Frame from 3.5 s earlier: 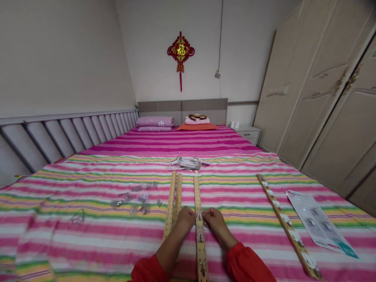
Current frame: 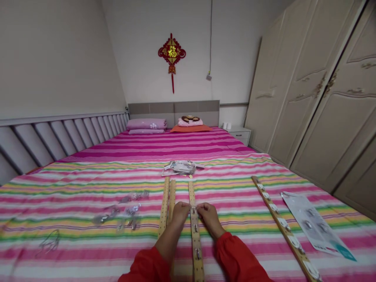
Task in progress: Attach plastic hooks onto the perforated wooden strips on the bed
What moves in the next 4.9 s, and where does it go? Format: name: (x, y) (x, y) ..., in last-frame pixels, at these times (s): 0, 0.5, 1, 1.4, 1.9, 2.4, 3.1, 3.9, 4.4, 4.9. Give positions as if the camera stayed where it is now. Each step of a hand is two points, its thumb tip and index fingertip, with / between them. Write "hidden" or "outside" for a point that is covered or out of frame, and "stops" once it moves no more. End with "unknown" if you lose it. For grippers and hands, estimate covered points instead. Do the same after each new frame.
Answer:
clear adhesive hook: hidden hidden hidden (118, 229) (120, 230) (120, 225) (173, 239) (193, 207) (193, 196) (192, 196)
left hand: (191, 206)/(190, 209) (190, 208)/(190, 209) (181, 208)/(182, 207) (123, 233)/(122, 232) (126, 227)/(119, 225) (121, 228)/(116, 223) (170, 240)/(171, 232) (192, 205)/(188, 207) (190, 194)/(190, 194) (188, 196)/(189, 196)
right hand: (197, 207)/(197, 209) (196, 208)/(197, 208) (199, 207)/(199, 210) (199, 209)/(200, 211) (199, 210)/(200, 211) (201, 209)/(202, 210) (178, 226)/(177, 226) (196, 203)/(194, 201) (195, 193)/(196, 192) (194, 193)/(194, 193)

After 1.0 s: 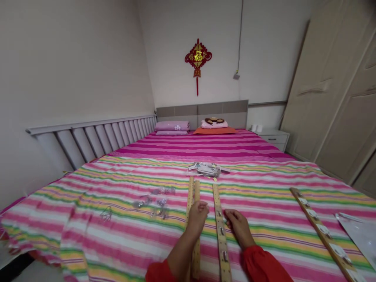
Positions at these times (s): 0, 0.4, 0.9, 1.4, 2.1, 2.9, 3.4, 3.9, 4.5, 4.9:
clear adhesive hook: hidden (153, 215) (153, 216) (154, 211) (203, 232) (220, 208) (219, 198) stops
left hand: (207, 207)/(207, 207) (156, 219)/(155, 218) (157, 214)/(152, 212) (156, 214)/(151, 209) (200, 232)/(200, 226) (219, 206)/(215, 207) (215, 196)/(215, 196) (213, 197)/(214, 197) stops
right hand: (225, 210)/(225, 213) (225, 212)/(226, 214) (226, 213)/(226, 214) (227, 212)/(228, 213) (208, 221)/(206, 221) (223, 204)/(221, 202) (220, 195)/(221, 194) (220, 195)/(220, 195) stops

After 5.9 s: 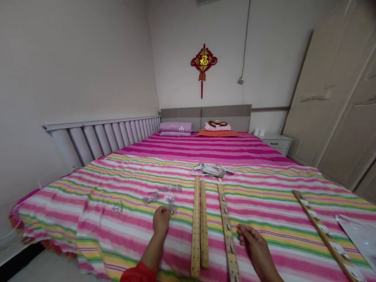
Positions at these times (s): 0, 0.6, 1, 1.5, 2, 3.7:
clear adhesive hook: (166, 210) (170, 219) (199, 232) (218, 234) (226, 224) (220, 189)
left hand: (171, 206)/(169, 211) (172, 220)/(170, 223) (198, 232)/(194, 234) (223, 240)/(217, 241) (224, 224)/(222, 223) (217, 188)/(217, 188)
right hand: (240, 227)/(239, 225) (238, 228)/(238, 227) (212, 244)/(212, 237) (224, 237)/(224, 241) (231, 225)/(233, 232) (223, 187)/(225, 189)

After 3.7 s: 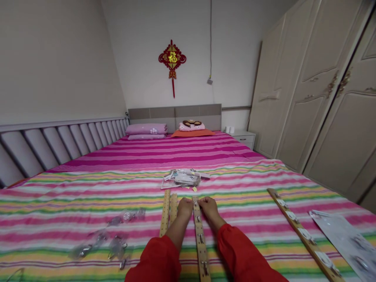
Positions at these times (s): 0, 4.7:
perforated wooden strip: (173, 211) (166, 280)
clear adhesive hook: (196, 203) (270, 201)
right hand: (199, 201)/(201, 204) outside

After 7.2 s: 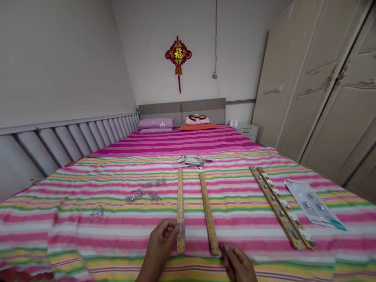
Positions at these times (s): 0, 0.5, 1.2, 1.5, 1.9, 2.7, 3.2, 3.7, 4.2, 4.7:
clear adhesive hook: (180, 230) (204, 249) (215, 258) (218, 248) (215, 237) (213, 242) (213, 246) (213, 242) stops
left hand: (180, 226)/(178, 228) (200, 247)/(199, 248) (219, 265)/(214, 266) (211, 243)/(210, 244) (212, 236)/(209, 238) (209, 238)/(207, 241) (211, 242)/(208, 242) (155, 200)/(154, 204) (151, 196)/(149, 203) (151, 201)/(150, 204)
right hand: (225, 244)/(221, 248) (215, 262)/(217, 255) (221, 258)/(222, 263) (222, 241)/(224, 247) (219, 234)/(220, 238) (218, 235)/(219, 240) (216, 234)/(221, 240) (219, 223)/(222, 238) (218, 225)/(221, 238) (222, 224)/(223, 238)

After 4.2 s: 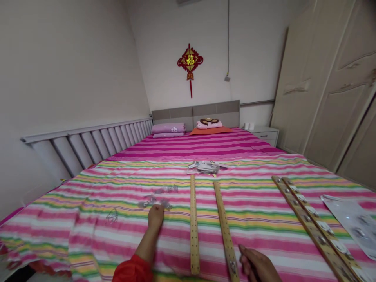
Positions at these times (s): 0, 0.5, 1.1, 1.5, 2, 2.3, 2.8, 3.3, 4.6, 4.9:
clear adhesive hook: (164, 204) (164, 210) (179, 235) (178, 242) (197, 230) (207, 234) (214, 237) (221, 247) (240, 256) (240, 254)
clear plastic backing film: hidden hidden hidden (172, 240) (171, 233) (171, 219) stops
left hand: (163, 203)/(161, 211) (163, 210)/(163, 213) (173, 231)/(173, 235) (175, 239)/(173, 246) (173, 233)/(170, 242) (173, 220)/(171, 226) (168, 223)/(171, 213) (197, 233)/(200, 235) (233, 258)/(230, 261) (234, 252)/(233, 255)
right hand: (238, 246)/(242, 261) (243, 244)/(245, 262) (193, 247)/(187, 237) (190, 244)/(183, 245) (200, 230)/(201, 233) (210, 237)/(211, 237) (217, 240)/(220, 241) (233, 257)/(223, 249) (251, 253)/(248, 257) (249, 250)/(247, 252)

